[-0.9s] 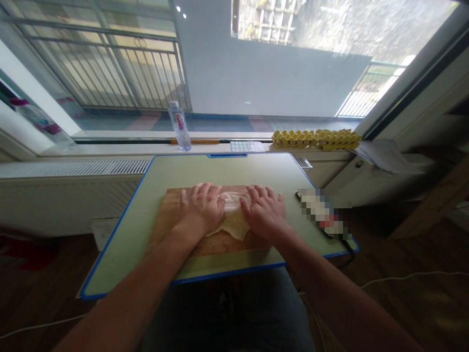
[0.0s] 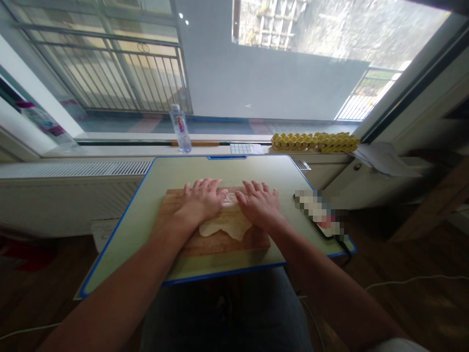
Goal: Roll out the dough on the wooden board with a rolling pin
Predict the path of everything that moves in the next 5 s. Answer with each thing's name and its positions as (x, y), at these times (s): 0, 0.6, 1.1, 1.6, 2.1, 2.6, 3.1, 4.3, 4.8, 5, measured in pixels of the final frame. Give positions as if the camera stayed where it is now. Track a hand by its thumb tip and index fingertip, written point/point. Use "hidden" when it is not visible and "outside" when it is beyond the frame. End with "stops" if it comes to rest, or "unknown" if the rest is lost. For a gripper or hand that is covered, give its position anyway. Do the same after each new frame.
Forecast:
wooden rolling pin: (230, 204) (232, 207) (228, 189) (229, 193) (233, 196) (228, 180) (241, 217) (239, 213) (247, 238) (245, 231)
left hand: (225, 190)/(220, 182) (229, 195)/(223, 186) (225, 177)/(219, 174) (227, 179)/(222, 177) (229, 203)/(227, 190) (226, 170)/(217, 167) (239, 240)/(235, 213) (235, 198)/(232, 185) (232, 249)/(231, 221) (232, 227)/(229, 205)
right hand: (238, 192)/(245, 181) (238, 197)/(243, 185) (233, 182)/(240, 174) (233, 182)/(240, 174) (239, 201)/(241, 188) (233, 171)/(240, 166) (253, 234)/(255, 209) (246, 201)/(252, 189) (255, 252)/(256, 224) (251, 226)/(253, 205)

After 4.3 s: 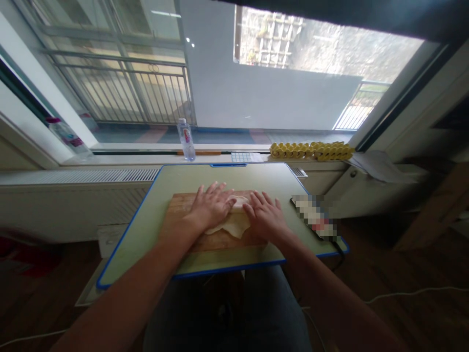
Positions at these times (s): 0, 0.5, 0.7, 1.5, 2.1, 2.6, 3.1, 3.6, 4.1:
wooden rolling pin: (236, 210) (240, 225) (239, 221) (251, 198) (277, 203) (278, 194) stops
flattened dough: (230, 215) (230, 215) (230, 215) (230, 215) (234, 210) (233, 208) stops
left hand: (234, 201)/(232, 190) (231, 247)/(230, 222) (231, 227)/(228, 208) (230, 222)/(227, 201) (241, 230)/(239, 228) (238, 225)/(235, 228) (245, 221)/(239, 219) (243, 217)/(236, 214) (235, 214)/(234, 216)
right hand: (245, 204)/(250, 194) (252, 250)/(253, 225) (248, 226)/(251, 207) (263, 208)/(263, 205) (269, 207)/(273, 204) (246, 227)/(243, 222) (244, 213)/(241, 214) (245, 210)/(244, 211) (242, 214)/(239, 213)

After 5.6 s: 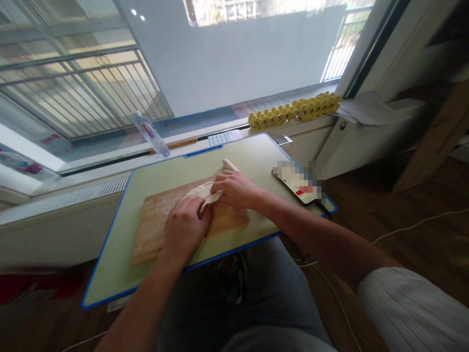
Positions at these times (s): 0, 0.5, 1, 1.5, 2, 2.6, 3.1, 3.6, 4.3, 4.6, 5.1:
flattened dough: (206, 195) (204, 195) (205, 197) (206, 195) (205, 192) (199, 208) (195, 202) (190, 203) (187, 205) (187, 203) (182, 205)
left hand: (210, 206)/(207, 204) (209, 203)/(205, 202) (210, 200)/(205, 203) (206, 200)/(204, 200) (207, 199)/(203, 195) (197, 212)/(200, 205) (197, 205)/(197, 200) (188, 199)/(190, 197) (183, 203)/(187, 203) (182, 201)/(187, 201) (185, 199)/(189, 201)
right hand: (218, 195)/(213, 195) (214, 195)/(213, 194) (214, 195)/(215, 194) (217, 194)/(212, 190) (216, 187)/(211, 185) (216, 202)/(212, 201) (207, 192)/(207, 194) (202, 201)/(203, 199) (203, 195)/(199, 199) (204, 196)/(197, 196) (194, 209)/(193, 204)

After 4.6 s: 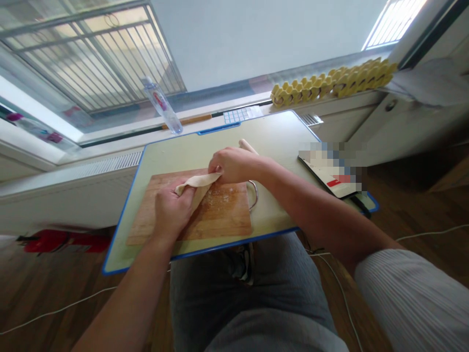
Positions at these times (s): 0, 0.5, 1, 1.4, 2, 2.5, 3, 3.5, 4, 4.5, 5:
flattened dough: (200, 185) (194, 186) (198, 191) (196, 194) (193, 192) (192, 190) (192, 188) (190, 190) (196, 183) (193, 186) (193, 186)
left hand: (195, 182)/(199, 182) (199, 180)/(202, 182) (198, 202)/(195, 196) (192, 197)/(193, 191) (192, 212)/(187, 207) (191, 209)/(187, 200) (190, 206)/(187, 202) (193, 206)/(187, 191) (189, 192)/(190, 191) (194, 195)/(193, 187) (194, 194)/(192, 183)
right hand: (218, 178)/(211, 178) (207, 192)/(207, 186) (205, 195)/(202, 189) (204, 196)/(198, 189) (197, 188)/(198, 189) (197, 184)/(199, 187) (197, 183)/(199, 185) (198, 182)/(199, 186) (199, 190)/(199, 184) (202, 186)/(202, 185) (205, 183)/(200, 183)

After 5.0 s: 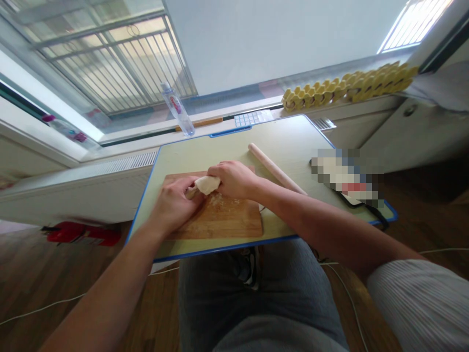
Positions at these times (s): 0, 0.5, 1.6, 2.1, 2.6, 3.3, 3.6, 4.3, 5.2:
wooden rolling pin: (275, 168) (275, 168) (275, 168) (275, 168) (275, 168) (275, 168) (275, 168) (275, 168) (237, 181)
flattened dough: (206, 186) (206, 184) (206, 178) (209, 176) (211, 170) (211, 182) (213, 194) (208, 193) (208, 193)
left hand: (207, 193)/(205, 183) (207, 190)/(207, 179) (207, 178)/(207, 177) (209, 183)/(208, 174) (206, 174)/(207, 167) (206, 170)/(206, 181) (203, 190)/(206, 187) (171, 188)/(175, 180) (172, 187)/(175, 179)
right hand: (218, 183)/(213, 183) (215, 185)/(212, 182) (217, 177)/(214, 177) (221, 176)/(220, 175) (221, 173)/(218, 169) (206, 171)/(226, 179) (208, 170)/(224, 179) (244, 175)/(246, 174) (252, 196)/(252, 189)

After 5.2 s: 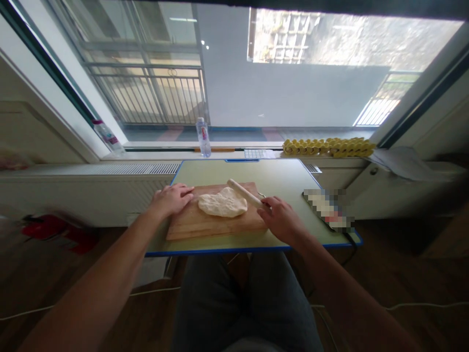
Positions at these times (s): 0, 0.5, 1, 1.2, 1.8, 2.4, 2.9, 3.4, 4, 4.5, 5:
wooden rolling pin: (250, 197) (251, 193) (250, 185) (247, 179) (250, 186) (250, 202) (251, 196) (251, 194) (248, 208) (239, 196) (240, 200)
flattened dough: (223, 203) (232, 204) (233, 201) (233, 196) (240, 195) stops
wooden cutting board: (217, 209) (226, 211) (226, 210) (228, 206) (237, 208) stops
left hand: (192, 194)/(193, 189) (202, 207)/(194, 205) (201, 207)/(194, 208) (204, 212)/(194, 213) (243, 170)/(242, 169) (239, 201)/(237, 187) (243, 191)/(244, 184) (245, 188)/(239, 181) (241, 220)/(235, 199) (231, 202)/(228, 189) (235, 212)/(228, 195)
right hand: (259, 210)/(259, 206) (260, 205)/(259, 201) (260, 196)/(259, 189) (256, 186)/(254, 180) (264, 194)/(260, 187) (269, 221)/(271, 205) (266, 198)/(269, 191) (261, 189)/(266, 182) (272, 215)/(267, 208) (248, 194)/(249, 185) (248, 204)/(252, 191)

